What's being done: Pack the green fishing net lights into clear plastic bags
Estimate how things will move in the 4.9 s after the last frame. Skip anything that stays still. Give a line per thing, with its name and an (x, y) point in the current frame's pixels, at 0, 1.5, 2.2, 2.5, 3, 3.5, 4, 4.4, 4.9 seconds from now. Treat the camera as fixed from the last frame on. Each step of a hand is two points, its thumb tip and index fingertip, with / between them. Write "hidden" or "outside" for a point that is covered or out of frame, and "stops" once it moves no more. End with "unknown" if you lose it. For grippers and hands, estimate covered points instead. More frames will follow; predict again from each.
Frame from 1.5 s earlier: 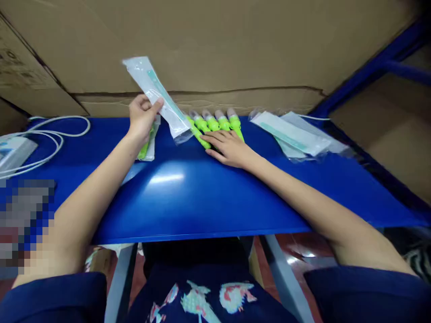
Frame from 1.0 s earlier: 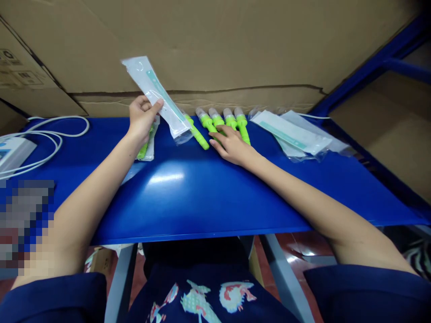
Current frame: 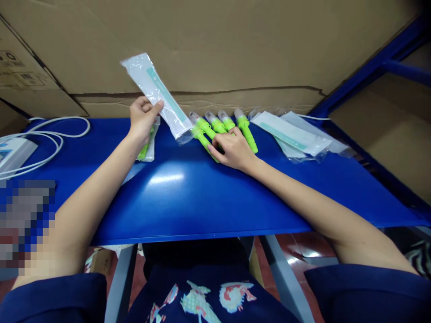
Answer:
clear plastic bag with white and teal insert: (158, 97) (155, 93) (162, 93) (172, 99) (171, 108) (171, 116) (174, 120) (175, 121) (184, 120)
green fishing net light: (203, 141) (211, 163) (225, 128) (226, 124) (232, 121) (224, 144) (220, 149) (221, 143) (217, 140)
left hand: (168, 95)/(155, 102) (164, 95)/(151, 100) (173, 97)/(159, 102) (182, 104)/(169, 108) (175, 108)/(167, 110) (184, 118)/(184, 121) (193, 126)/(197, 129) (196, 129)/(196, 129) (199, 122)/(202, 125)
right hand: (205, 146)/(210, 149) (201, 160)/(198, 144) (224, 122)/(224, 112) (225, 123)/(232, 109) (223, 128)/(240, 110) (208, 156)/(220, 135) (211, 161)/(229, 157) (208, 157)/(216, 135) (207, 155)/(215, 136)

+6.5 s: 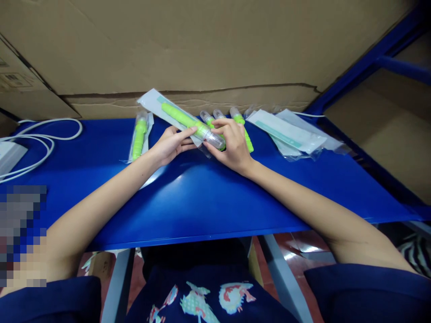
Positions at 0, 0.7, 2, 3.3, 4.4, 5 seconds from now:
clear plastic bag with white and teal insert: (174, 117) (175, 118) (183, 119) (181, 125) (190, 111) (202, 106)
green fishing net light: (192, 125) (186, 123) (185, 117) (180, 121) (192, 109) (203, 109)
left hand: (197, 127)/(198, 127) (194, 119)/(194, 124) (203, 135)/(203, 138) (196, 124)/(195, 129) (213, 136)/(204, 140) (207, 161)/(207, 140)
right hand: (204, 144)/(208, 134) (206, 148)/(206, 136) (201, 150)/(199, 133) (207, 159)/(201, 150) (202, 151)/(203, 149) (199, 159)/(207, 152)

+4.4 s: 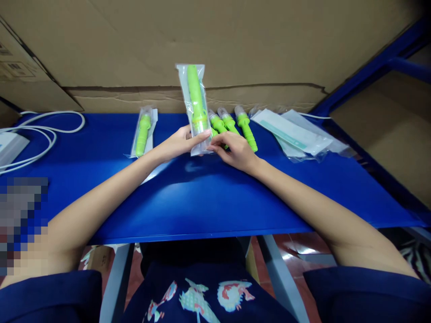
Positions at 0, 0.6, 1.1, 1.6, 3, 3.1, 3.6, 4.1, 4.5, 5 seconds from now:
clear plastic bag with white and teal insert: (195, 108) (207, 103) (213, 100) (213, 118) (211, 115) (210, 113) (213, 103) (211, 125) (201, 134) (194, 140)
green fishing net light: (197, 106) (208, 106) (213, 100) (213, 115) (211, 113) (211, 111) (213, 102) (212, 123) (201, 134) (193, 139)
left hand: (218, 134)/(208, 138) (210, 159)/(211, 138) (215, 149)/(213, 135) (219, 134)/(200, 148) (222, 135)/(202, 147) (222, 134)/(201, 147) (218, 127)/(198, 143) (203, 138)/(188, 150) (164, 141)/(156, 140) (65, 190)/(38, 180)
right hand: (205, 149)/(206, 147) (202, 157)/(210, 151) (206, 148)/(217, 149) (206, 144)/(217, 147) (210, 144)/(215, 157) (211, 143)/(215, 156) (213, 137)/(215, 153) (205, 141)/(207, 160) (190, 160)/(202, 172) (188, 167)/(203, 173)

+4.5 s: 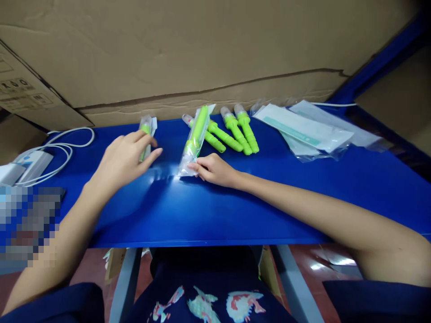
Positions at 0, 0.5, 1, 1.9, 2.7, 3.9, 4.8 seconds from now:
clear plastic bag with white and teal insert: (195, 140) (188, 146) (186, 144) (174, 147) (181, 162) (186, 179) (181, 151)
green fishing net light: (195, 139) (188, 144) (186, 143) (175, 145) (183, 157) (190, 176) (181, 147)
left hand: (158, 150)/(153, 149) (77, 198)/(59, 190) (163, 174)/(163, 148) (179, 141)/(180, 130) (185, 152)/(185, 142) (175, 133)/(178, 136) (189, 155)/(184, 142)
right hand: (185, 166)/(199, 177) (185, 173)/(201, 178) (185, 172)/(200, 176) (186, 163)/(187, 159) (188, 159)/(190, 144) (213, 173)/(213, 169) (209, 142)/(213, 136)

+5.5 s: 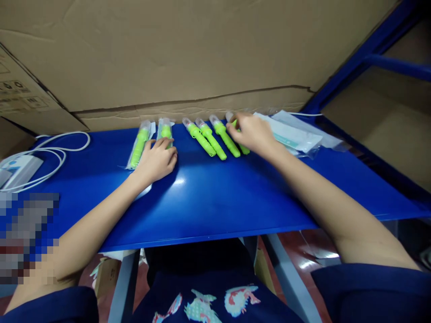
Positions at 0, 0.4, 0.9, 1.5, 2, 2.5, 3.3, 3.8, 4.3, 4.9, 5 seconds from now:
clear plastic bag with white and teal insert: (166, 139) (165, 139) (162, 151) stops
green fishing net light: (166, 136) (165, 136) (163, 147) stops
green fishing net light: (211, 139) (211, 139) (211, 139) (211, 139) (211, 139) (211, 139) (204, 135) (211, 137) (217, 158) (216, 153) (213, 152)
green fishing net light: (225, 136) (225, 136) (225, 136) (225, 136) (225, 136) (225, 136) (214, 130) (223, 129) stops
clear plastic bag with white and teal insert: (286, 133) (281, 132) (259, 122) (196, 139) (193, 141) (185, 136) (162, 109) (179, 123) (180, 125) (182, 126) (185, 122)
left hand: (175, 153)/(177, 154) (180, 151)/(180, 153) (180, 133)/(184, 138) (171, 141)/(175, 136) (161, 134)/(163, 129) (153, 128)/(148, 121) (132, 106)/(129, 108) (155, 134)/(147, 105) (158, 134)/(152, 121) (151, 135)/(159, 130) (155, 134)/(163, 125)
right hand: (229, 126)/(231, 125) (257, 131)/(262, 128) (234, 123)/(223, 119) (216, 138)/(220, 110) (216, 138)/(216, 126) (215, 135)/(222, 129) (206, 145)/(208, 147) (218, 150)/(211, 144) (208, 145)/(212, 146) (210, 146)/(207, 132) (208, 144)/(205, 131)

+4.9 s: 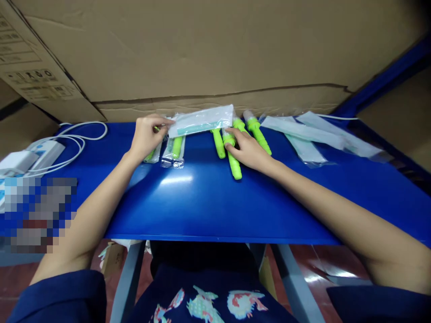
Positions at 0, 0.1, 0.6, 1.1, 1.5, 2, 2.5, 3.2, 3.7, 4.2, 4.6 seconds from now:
green fishing net light: (232, 153) (229, 151) (233, 147) (227, 148) (226, 148) (230, 132) (217, 145) (231, 128) (239, 119) (224, 131) (225, 132)
clear plastic bag with white and teal insert: (201, 121) (203, 118) (216, 116) (200, 133) (180, 126) (165, 138) (161, 146) (183, 167) (180, 169) (177, 172) (178, 176)
left hand: (166, 130)/(174, 124) (169, 128)/(178, 119) (197, 135)/(200, 132) (211, 144)/(214, 147) (203, 132)/(207, 138) (190, 139)/(188, 139) (193, 138)/(191, 140) (212, 148)/(207, 153) (209, 135)/(204, 146) (206, 143)/(207, 132) (204, 151)/(214, 137)
right hand: (225, 144)/(222, 130) (223, 143)/(221, 129) (219, 144)/(216, 128) (219, 143)/(216, 129) (219, 143)/(217, 128) (229, 135)/(230, 111) (215, 150)/(206, 136) (231, 120)/(232, 118) (232, 123)/(238, 119) (223, 138)/(230, 116) (227, 132)/(236, 113)

